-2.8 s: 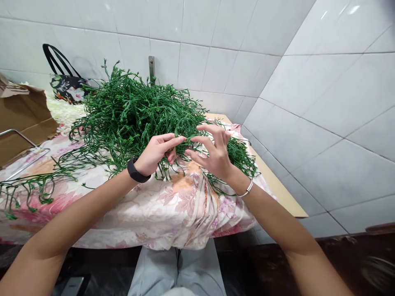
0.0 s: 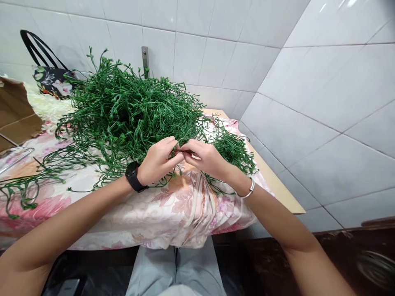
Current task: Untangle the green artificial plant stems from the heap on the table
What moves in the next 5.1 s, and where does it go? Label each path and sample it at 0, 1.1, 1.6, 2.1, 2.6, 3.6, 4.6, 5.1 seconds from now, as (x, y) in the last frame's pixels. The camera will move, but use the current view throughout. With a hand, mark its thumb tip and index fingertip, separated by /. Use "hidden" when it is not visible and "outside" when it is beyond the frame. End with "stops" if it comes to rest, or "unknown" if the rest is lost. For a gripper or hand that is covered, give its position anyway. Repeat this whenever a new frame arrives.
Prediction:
green artificial plant stem: (175, 156) (172, 153) (143, 137) (155, 148) (168, 150) (171, 153) (172, 156) (172, 157)
left hand: (181, 152)/(175, 157) (183, 154)/(170, 159) (155, 120)/(154, 129) (167, 131)/(172, 136) (172, 137)/(187, 123) (173, 135)/(185, 143) (182, 158)/(178, 159) (182, 159)/(177, 162)
right hand: (184, 153)/(180, 152) (183, 155)/(183, 153) (240, 110)/(235, 119) (222, 128)/(221, 130) (195, 144)/(190, 139) (189, 148)/(189, 146) (184, 163)/(182, 157) (184, 157)/(182, 157)

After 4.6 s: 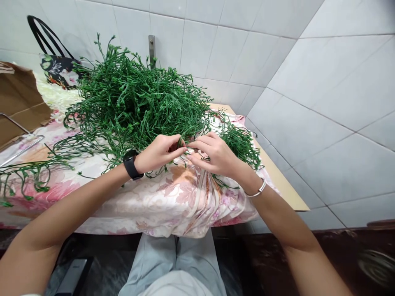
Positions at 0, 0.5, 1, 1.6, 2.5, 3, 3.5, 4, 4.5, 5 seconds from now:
green artificial plant stem: (178, 148) (179, 149) (179, 152) (179, 153) (165, 162) (168, 163) (169, 161) (180, 151) (189, 157) (260, 112)
left hand: (189, 151)/(184, 152) (188, 151)/(183, 155) (187, 152)/(177, 158) (187, 150)/(178, 157) (177, 144)/(171, 153) (180, 149)/(174, 157) (182, 148)/(178, 155) (201, 127)/(193, 144) (195, 129)/(199, 156) (187, 115)/(201, 141)
right hand: (190, 155)/(188, 150) (191, 150)/(188, 149) (188, 151)/(190, 154) (192, 148)/(197, 154) (242, 118)/(240, 118) (232, 129)/(224, 122) (201, 144)/(193, 134) (195, 144)/(198, 124) (200, 146)/(197, 136) (272, 104)/(271, 105)

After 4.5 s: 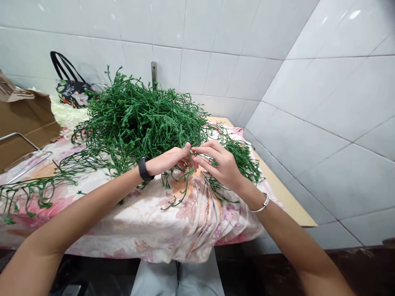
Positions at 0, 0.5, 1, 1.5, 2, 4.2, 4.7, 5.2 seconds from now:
green artificial plant stem: (187, 171) (251, 127) (226, 136) (254, 98) hidden hidden hidden hidden
left hand: (192, 144)/(197, 169) (184, 132)/(198, 155) (177, 123)/(194, 150) (177, 123)/(193, 150) (161, 104)/(169, 114) (105, 84)/(110, 94) (112, 91)/(115, 99) (125, 97)/(126, 105)
right hand: (198, 160)/(194, 151) (262, 121)/(261, 121) (232, 133)/(232, 133) (256, 102)/(256, 105) (239, 122)/(236, 116) (139, 182)/(136, 169) (167, 108)/(171, 115) (150, 136)/(154, 140)

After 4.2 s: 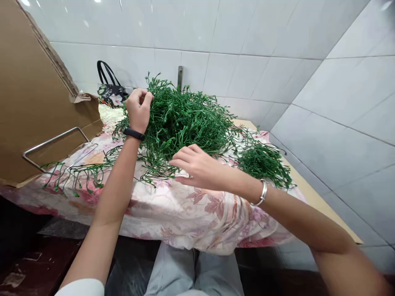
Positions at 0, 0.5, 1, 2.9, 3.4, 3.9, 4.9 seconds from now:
tangled bunch of green stems: (79, 175) (79, 175) (79, 175) (276, 33) (300, 89) (317, 87) (335, 128)
left hand: (150, 91)/(152, 99) (153, 96)/(154, 103) (164, 101)/(163, 108) unknown
right hand: (176, 177)/(172, 166) (212, 114)/(212, 119) (188, 137)/(189, 141) (192, 128)/(187, 103) (225, 134)/(210, 116) (327, 63)/(265, 68) (319, 93)/(271, 113)

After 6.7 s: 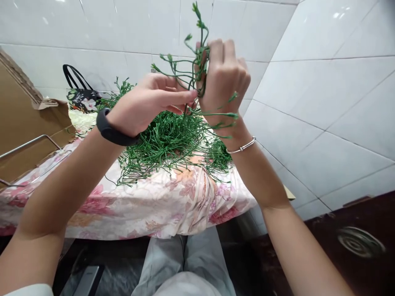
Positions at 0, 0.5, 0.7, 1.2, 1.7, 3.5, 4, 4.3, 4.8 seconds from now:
tangled bunch of green stems: (196, 78) (192, 108) (191, 115) hidden hidden hidden hidden hidden hidden
right hand: (203, 46)/(201, 50) (199, 94)/(196, 71) (199, 117)/(197, 108) (220, 121)/(221, 119) (225, 132)/(226, 120) unknown

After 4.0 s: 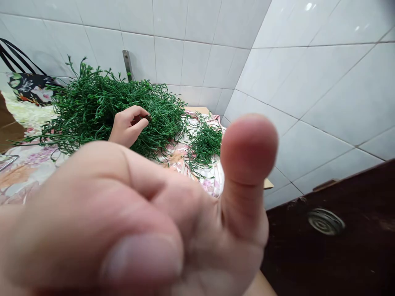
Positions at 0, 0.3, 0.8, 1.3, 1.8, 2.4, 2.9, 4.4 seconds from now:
left hand: (148, 120)/(150, 118) (149, 119)/(149, 119) (155, 125)/(155, 126) (150, 113)/(150, 116) (156, 122)/(151, 115) (179, 129)/(176, 125) (168, 133)/(169, 130) (160, 125)/(160, 120)

